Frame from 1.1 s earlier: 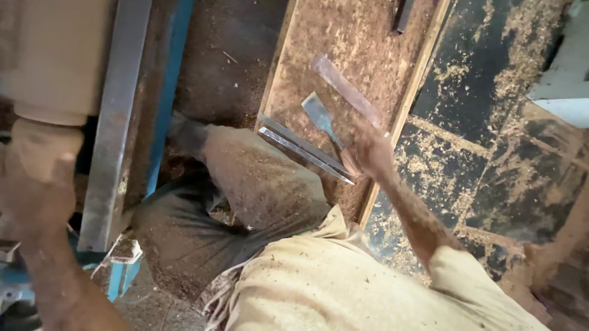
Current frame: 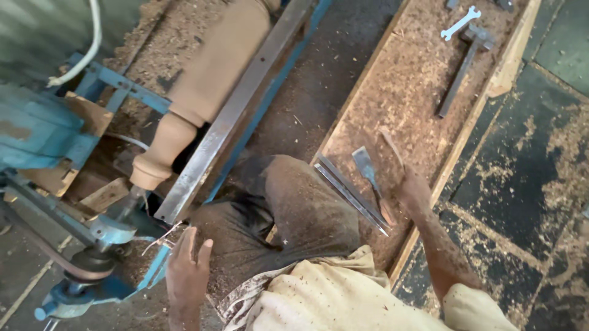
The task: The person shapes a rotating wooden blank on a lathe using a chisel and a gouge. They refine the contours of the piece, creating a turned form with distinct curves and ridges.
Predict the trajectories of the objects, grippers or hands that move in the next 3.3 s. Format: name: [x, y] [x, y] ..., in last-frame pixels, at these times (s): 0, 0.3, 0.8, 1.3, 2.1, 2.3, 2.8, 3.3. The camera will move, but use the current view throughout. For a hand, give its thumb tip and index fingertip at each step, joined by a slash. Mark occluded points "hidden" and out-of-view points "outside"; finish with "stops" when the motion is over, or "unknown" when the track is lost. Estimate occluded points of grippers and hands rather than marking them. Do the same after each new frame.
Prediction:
flat steel chisel with red end: [397, 157] [397, 157] [368, 150] [392, 150] stops
left hand: [208, 242]/[192, 228] [201, 253]/[183, 241] [222, 248]/[209, 239] [223, 285]/[210, 277] [230, 317]/[222, 302] [241, 307]/[223, 293] [238, 301]/[220, 292] outside/[225, 325]
right hand: [398, 185]/[404, 167] [396, 175]/[400, 166] [372, 172]/[383, 152] [375, 169]/[378, 153] [257, 260]/[251, 249] [261, 255]/[249, 246] [267, 261]/[252, 258] [261, 273]/[255, 265]

